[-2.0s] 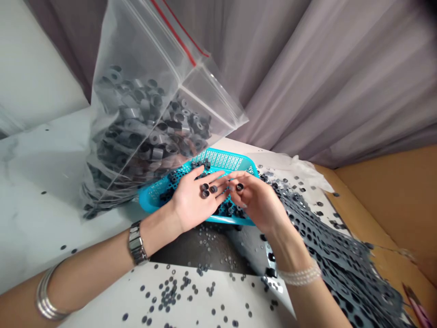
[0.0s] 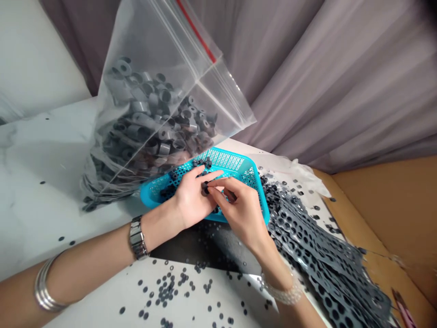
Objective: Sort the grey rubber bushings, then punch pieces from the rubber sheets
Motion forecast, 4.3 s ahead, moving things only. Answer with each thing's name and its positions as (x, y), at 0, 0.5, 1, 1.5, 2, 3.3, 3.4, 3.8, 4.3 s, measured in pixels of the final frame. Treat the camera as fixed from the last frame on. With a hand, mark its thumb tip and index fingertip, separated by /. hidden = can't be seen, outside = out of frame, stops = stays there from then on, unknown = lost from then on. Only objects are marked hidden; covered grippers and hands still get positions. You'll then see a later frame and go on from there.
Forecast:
small bunch of grey rubber bushings: (205, 189) (248, 175) (265, 173) (260, 181) hidden hidden hidden hidden hidden
handful of grey rubber bushings: hidden hidden hidden hidden hidden hidden hidden (233, 162) (211, 176)
left hand: (207, 167)/(225, 171) (208, 167)/(224, 170) (209, 167)/(225, 170) (209, 166)/(223, 170) (207, 167)/(222, 170) (228, 189)/(236, 193) (224, 181)/(231, 182) (204, 167)/(209, 161) (207, 166)/(215, 164)
right hand: (213, 189)/(207, 187) (247, 179)/(249, 182) (265, 178)/(263, 179) (261, 170)/(264, 176) outside/(217, 3) unknown

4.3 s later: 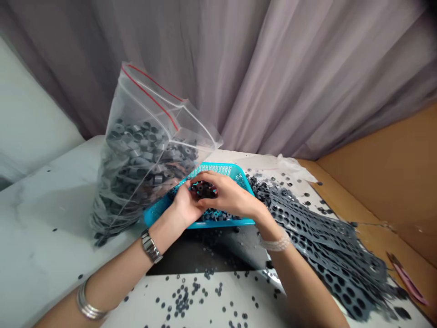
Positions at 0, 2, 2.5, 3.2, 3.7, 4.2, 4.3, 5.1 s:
handful of grey rubber bushings: (203, 190) (209, 201) (198, 194) (198, 194) (195, 192) (193, 190) (193, 190) (199, 191)
left hand: (199, 181)/(205, 178) (200, 171)/(208, 170) (200, 183)/(204, 179) (197, 183)/(197, 179) (193, 182)/(197, 176) (190, 179)/(197, 173) (190, 179)/(198, 173) (194, 181)/(201, 176)
right hand: (202, 199)/(190, 184) (220, 186)/(220, 182) (227, 172)/(226, 177) (215, 185)/(212, 175) (228, 177)/(225, 178) (201, 202)/(201, 198) (201, 202)/(202, 199) (234, 179)/(234, 184)

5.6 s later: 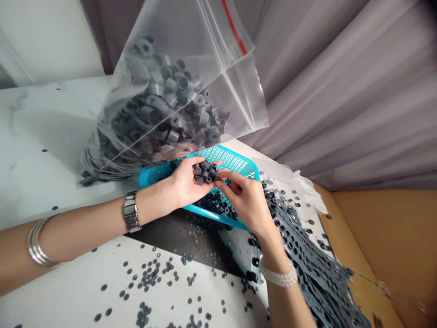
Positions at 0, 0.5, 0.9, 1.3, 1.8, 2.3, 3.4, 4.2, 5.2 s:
left hand: (206, 160)/(214, 156) (210, 162)/(211, 159) (210, 163)/(212, 159) (211, 162)/(216, 158) (213, 162)/(215, 158) (216, 163)/(221, 159) (215, 162)/(226, 160) (212, 161)/(222, 159) (213, 162)/(218, 157)
right hand: (220, 182)/(217, 176) (231, 172)/(226, 175) (225, 178)/(222, 174) (245, 167)/(245, 175) (239, 167)/(234, 173) (229, 174)/(227, 174) (227, 176)/(231, 175) (227, 178)/(225, 170) (248, 171)/(251, 178)

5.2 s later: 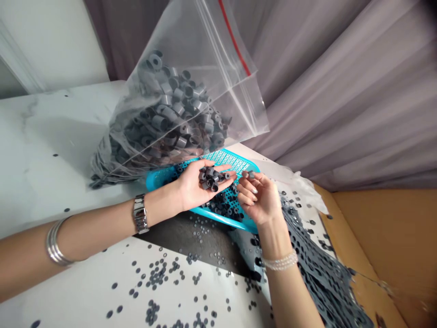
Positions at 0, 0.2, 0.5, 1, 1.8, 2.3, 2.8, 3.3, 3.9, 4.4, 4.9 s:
small bunch of grey rubber bushings: hidden (253, 188) hidden hidden hidden (325, 91) hidden hidden hidden hidden hidden
left hand: (216, 164)/(221, 159) (215, 164)/(225, 161) (213, 164)/(221, 161) (214, 164)/(226, 165) (213, 163)/(226, 164) (213, 163)/(225, 165) (214, 163)/(226, 164) (210, 162)/(222, 159) (212, 166)/(223, 162) (214, 165)/(229, 164) (215, 165)/(229, 165)
right hand: (250, 173)/(253, 179) (253, 169)/(251, 180) (231, 178)/(227, 168) (236, 173)/(233, 177) (254, 170)/(252, 178) (346, 60)/(328, 61) (318, 139)/(293, 134) (213, 190)/(214, 182) (228, 183)/(221, 181) (223, 188)/(222, 179) (248, 173)/(241, 176)

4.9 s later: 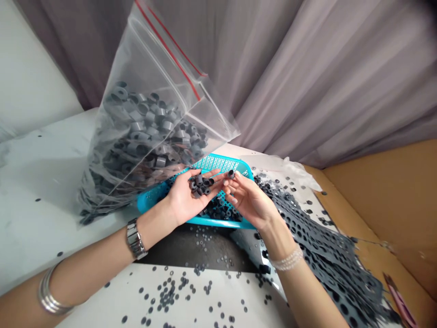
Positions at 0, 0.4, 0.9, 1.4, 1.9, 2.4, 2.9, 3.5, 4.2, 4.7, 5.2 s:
right hand: (235, 173)/(229, 177) (244, 171)/(240, 174) (226, 184)/(221, 184) (219, 187)/(213, 185) (231, 180)/(224, 175) (219, 189)/(214, 183) (237, 176)/(235, 186) (215, 187)/(212, 189) (226, 182)/(223, 175) (238, 173)/(244, 183) (231, 175)/(225, 177)

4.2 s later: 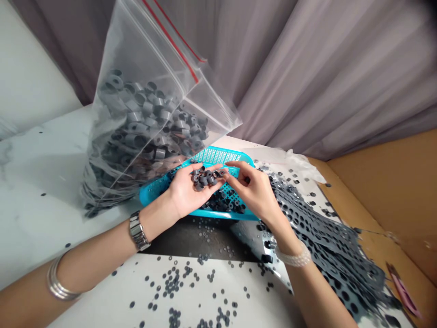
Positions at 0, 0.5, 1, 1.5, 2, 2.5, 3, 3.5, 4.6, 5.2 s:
left hand: (206, 165)/(218, 163) (206, 165)/(219, 163) (206, 164)/(221, 163) (206, 164)/(220, 164) (205, 164)/(218, 162) (204, 163)/(218, 161) (206, 163)/(219, 161) (206, 163)/(218, 160) (209, 167)/(216, 161) (221, 173)/(225, 165)
right hand: (227, 174)/(225, 167) (240, 164)/(246, 174) (233, 166)/(226, 170) (231, 175)/(226, 175) (228, 174)/(222, 169) (231, 177)/(224, 171) (238, 171)/(238, 170) (224, 172)/(217, 177) (223, 176)/(223, 172) (227, 173)/(225, 168)

